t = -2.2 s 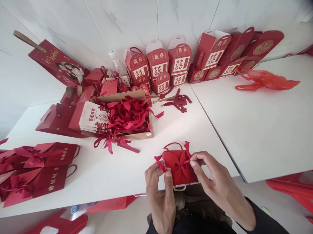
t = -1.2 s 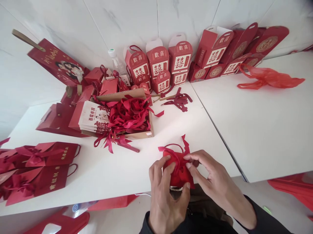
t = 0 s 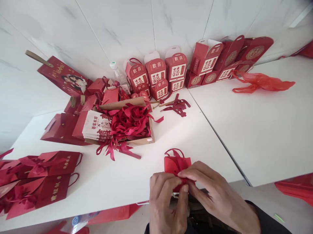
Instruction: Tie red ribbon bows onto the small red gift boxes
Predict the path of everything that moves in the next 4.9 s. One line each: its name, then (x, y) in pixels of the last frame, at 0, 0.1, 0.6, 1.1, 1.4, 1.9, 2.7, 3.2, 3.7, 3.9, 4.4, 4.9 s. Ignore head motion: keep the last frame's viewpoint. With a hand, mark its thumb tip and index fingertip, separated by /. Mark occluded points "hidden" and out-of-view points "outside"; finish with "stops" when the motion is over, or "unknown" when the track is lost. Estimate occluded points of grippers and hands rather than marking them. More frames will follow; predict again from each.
red gift box with petal-fold top: (178, 170) (178, 173) (180, 174) (179, 175) (179, 175) (179, 176) (178, 173) (182, 175) stops
red satin ribbon: (180, 177) (180, 176) (181, 172) (181, 172) (181, 176) (179, 174) (182, 173) (182, 172) (180, 168) (182, 170) (182, 170) (182, 175)
left hand: (180, 184)/(184, 184) (181, 185)/(179, 173) (165, 172)/(169, 172) (168, 175)/(173, 175) (164, 170)/(169, 173) (171, 171)/(174, 170) (185, 179)/(190, 179) (183, 172)/(188, 184) (180, 166)/(188, 168) (181, 167)/(187, 172) (180, 167)/(186, 171) (182, 175)/(183, 172)
right hand: (190, 179)/(179, 176) (190, 177)/(182, 179) (193, 173)/(197, 177) (194, 177)/(196, 175) (195, 183)/(211, 197) (196, 177)/(193, 180) (188, 174)/(181, 173) (189, 169)/(179, 169) (187, 179)/(181, 166) (191, 173)/(185, 166) (189, 171)/(189, 175) (193, 178)/(186, 174)

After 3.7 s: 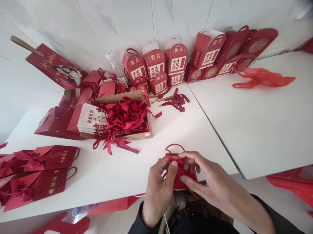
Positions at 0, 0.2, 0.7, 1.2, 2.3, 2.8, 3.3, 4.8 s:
red satin ribbon: (177, 162) (179, 165) (179, 164) (178, 169) (179, 168) (181, 173) stops
left hand: (177, 160)/(185, 162) (178, 161)/(184, 166) (177, 161)/(182, 165) (179, 169)/(180, 166) (172, 173)/(177, 174) (170, 180)/(174, 178) (168, 181)/(169, 169) (164, 175)/(164, 183)
right hand: (184, 173)/(178, 160) (187, 167)/(182, 161) (186, 165)/(186, 168) (189, 172)/(183, 168) (188, 164)/(187, 169) (191, 163)/(190, 165) (193, 162)/(191, 163) (195, 159)/(191, 160)

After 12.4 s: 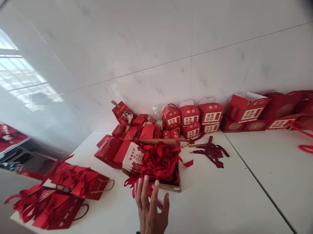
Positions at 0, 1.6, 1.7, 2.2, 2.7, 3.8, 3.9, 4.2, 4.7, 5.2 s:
red gift box with rounded flaps: (189, 113) (224, 168) (226, 200) (210, 227) (208, 223) (208, 230) (208, 232) outside (209, 230) (210, 230)
left hand: (159, 190)/(155, 179) (205, 175)/(215, 177) (204, 204)/(217, 210) outside (203, 214)/(194, 195) (189, 217)/(188, 199) (188, 216)/(188, 201) (182, 213)/(184, 200) (165, 173)/(169, 173) (186, 196)/(191, 186)

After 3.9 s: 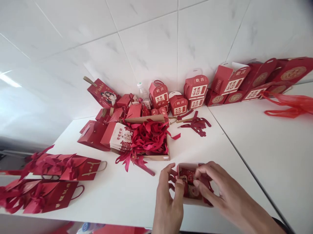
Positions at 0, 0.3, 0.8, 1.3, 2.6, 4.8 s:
red gift box with rounded flaps: (192, 184) (196, 185) (192, 183) (193, 183) (193, 192) (197, 191)
left hand: (176, 177)/(176, 166) (171, 175)/(172, 166) (155, 147)/(158, 147) (174, 162)/(178, 153) (176, 179)/(177, 170) (193, 196)/(201, 188)
right hand: (197, 178)/(196, 181) (206, 178)/(202, 175) (203, 178)/(198, 174) (207, 192)/(200, 178) (200, 185)/(193, 174) (224, 185)/(221, 192)

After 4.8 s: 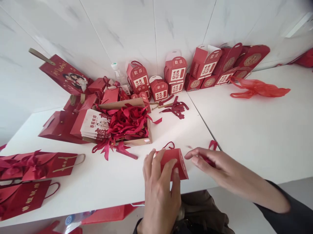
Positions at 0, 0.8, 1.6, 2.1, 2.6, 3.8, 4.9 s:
red satin ribbon: (209, 153) (196, 162) (196, 162) (196, 161) (194, 155) (205, 159) (204, 160)
left hand: (169, 169)/(176, 162) (172, 162)/(180, 160) (173, 162)/(180, 161) (174, 163)/(182, 164) (161, 167)/(166, 170) (156, 169)/(151, 162) (146, 167)/(149, 172)
right hand: (193, 154)/(191, 162) (191, 170)/(211, 193) (193, 169)/(207, 183) (189, 167)/(211, 193) (186, 155)/(180, 145) (163, 161)/(164, 169) (168, 156)/(164, 150)

